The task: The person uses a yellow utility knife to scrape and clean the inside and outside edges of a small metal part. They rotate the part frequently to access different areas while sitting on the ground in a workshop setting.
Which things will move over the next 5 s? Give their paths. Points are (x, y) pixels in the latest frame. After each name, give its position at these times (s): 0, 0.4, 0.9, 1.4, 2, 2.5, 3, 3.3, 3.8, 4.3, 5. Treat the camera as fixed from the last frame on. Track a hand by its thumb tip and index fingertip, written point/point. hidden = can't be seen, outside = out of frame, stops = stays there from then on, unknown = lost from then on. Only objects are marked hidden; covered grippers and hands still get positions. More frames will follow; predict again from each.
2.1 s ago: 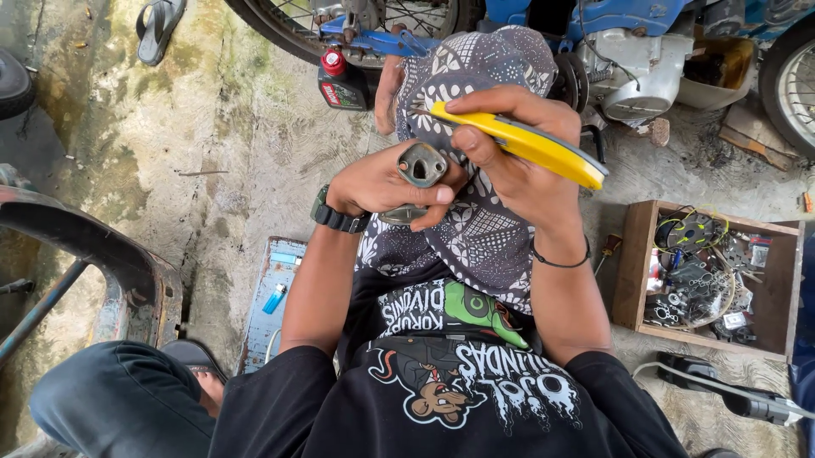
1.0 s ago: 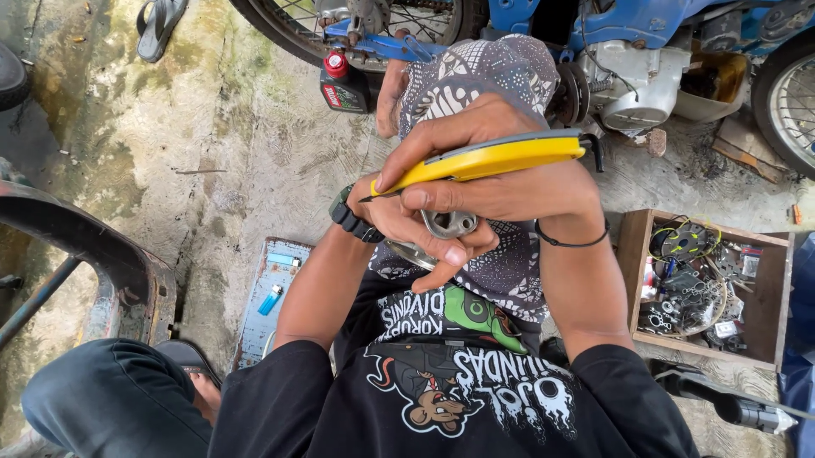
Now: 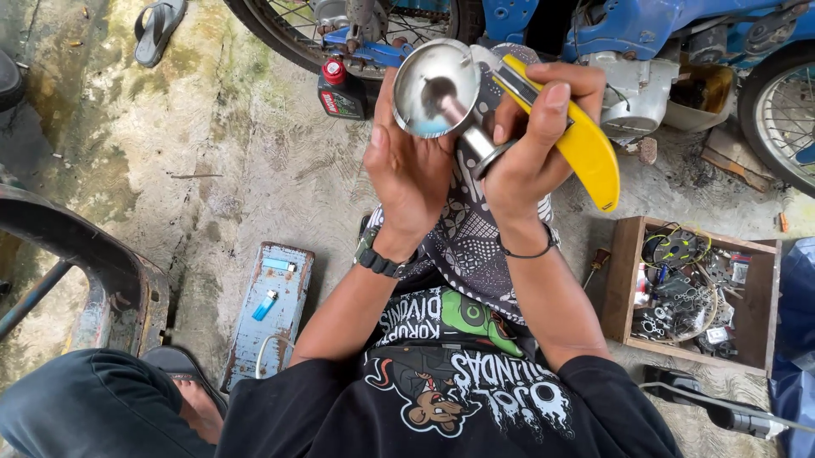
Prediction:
yellow utility knife: (569, 127) (583, 163) (514, 207) (504, 208) (501, 210) (503, 210) (503, 210) (503, 210) (507, 209) (500, 215) (496, 212)
funnel-shaped metal part with flange: (446, 104) (396, 81) (396, 83) (395, 88) (397, 94) (399, 93) (400, 97) stops
left hand: (378, 126)/(403, 62) (396, 71)/(424, 106) (407, 77)/(415, 100) (406, 84)/(420, 108) (406, 91)/(420, 113) (409, 90)/(422, 113) (411, 95)/(427, 114) stops
right hand: (556, 92)/(533, 84) (568, 133)/(564, 117) (476, 185)/(497, 175) (470, 184)/(486, 173) (471, 184)/(492, 178) (472, 185)/(494, 181) (470, 184)/(488, 180) (471, 180)/(490, 179) (471, 184)/(486, 181) stops

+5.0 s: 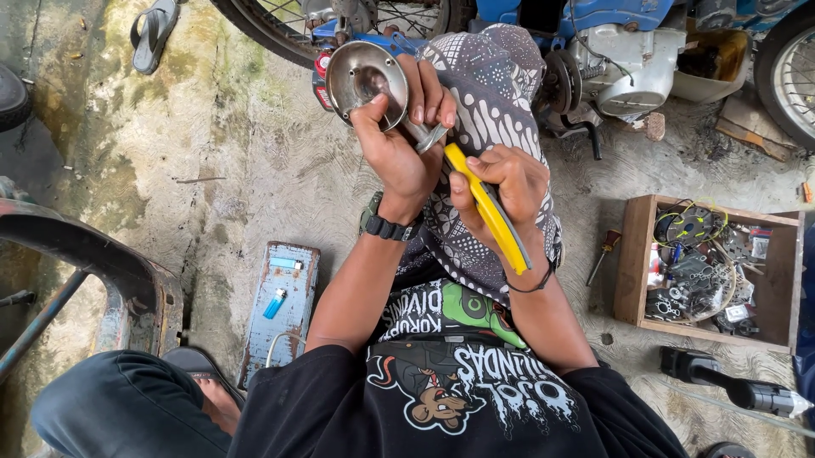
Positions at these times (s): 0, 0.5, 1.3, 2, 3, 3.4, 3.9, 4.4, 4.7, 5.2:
right hand: (454, 179)/(475, 178) (458, 173)/(479, 173) (467, 171)/(483, 166) (458, 175)/(479, 177) (451, 195)/(464, 182) stops

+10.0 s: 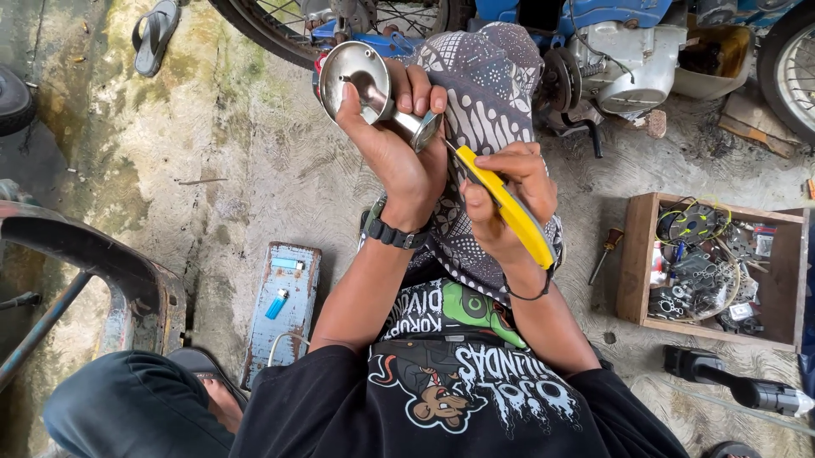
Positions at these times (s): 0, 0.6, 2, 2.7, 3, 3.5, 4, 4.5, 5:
yellow utility knife: (508, 205) (503, 200) (506, 206) (485, 179) (499, 193) (514, 212) (491, 218) (482, 221) (478, 225)
funnel-shaped metal part with flange: (371, 95) (381, 97) (408, 136) (439, 165) (417, 170) (411, 185) (418, 177) stops
left hand: (352, 83)/(395, 105) (347, 65)/(391, 96) (418, 130)/(387, 62) (399, 165)/(462, 119) (375, 175)/(438, 139) (445, 184)/(435, 152) (454, 145)/(433, 168) (452, 141)/(432, 176) (448, 142)/(430, 176)
right hand: (471, 191)/(482, 163) (470, 185)/(482, 157) (452, 214)/(467, 204) (425, 193)/(467, 150) (469, 213)/(472, 156) (491, 197)/(489, 164) (451, 191)/(450, 176) (431, 195)/(445, 178) (432, 198)/(443, 177)

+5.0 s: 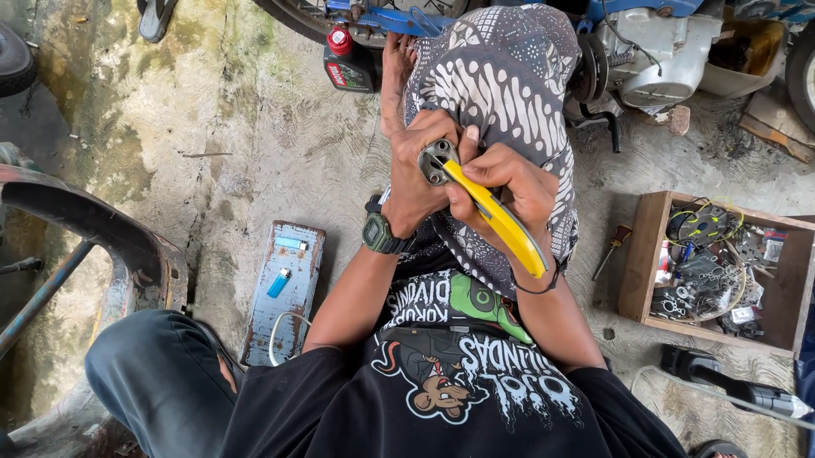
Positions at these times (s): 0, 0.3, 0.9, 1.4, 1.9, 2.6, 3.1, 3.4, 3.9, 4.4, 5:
left hand: (471, 126)/(449, 162) (470, 128)/(448, 161) (473, 124)/(452, 160) (473, 125)/(452, 158) (472, 127)/(451, 158) (473, 132)/(464, 138) (477, 138)/(452, 158) (472, 118)/(448, 151) (477, 131)/(448, 156) (479, 156)/(444, 158) (474, 164)/(447, 157)

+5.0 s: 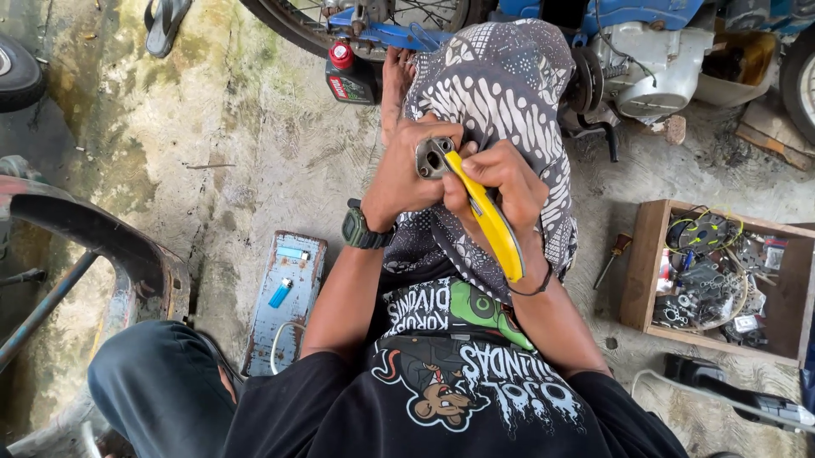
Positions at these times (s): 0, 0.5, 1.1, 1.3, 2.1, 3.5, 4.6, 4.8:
yellow utility knife: (488, 212) (488, 215) (515, 213) (519, 211) (533, 186) (547, 150) (516, 197) (511, 198)
funnel-shaped metal part with flange: (433, 158) (436, 158) (429, 145) (426, 138) (439, 143) (433, 100) (415, 72) (417, 74)
left hand: (471, 174)/(445, 168) (472, 156)/(466, 142) (471, 130)/(456, 153) (470, 126)/(456, 146) (474, 162)/(464, 171) (430, 75)/(442, 65) (389, 39)/(440, 52) (393, 41)/(446, 72)
right hand: (447, 184)/(465, 160) (451, 174)/(466, 176) (481, 180)/(493, 170) (488, 178)/(498, 166) (469, 197)/(495, 133) (497, 130)/(538, 94) (477, 158)/(496, 151) (472, 159)/(487, 150)

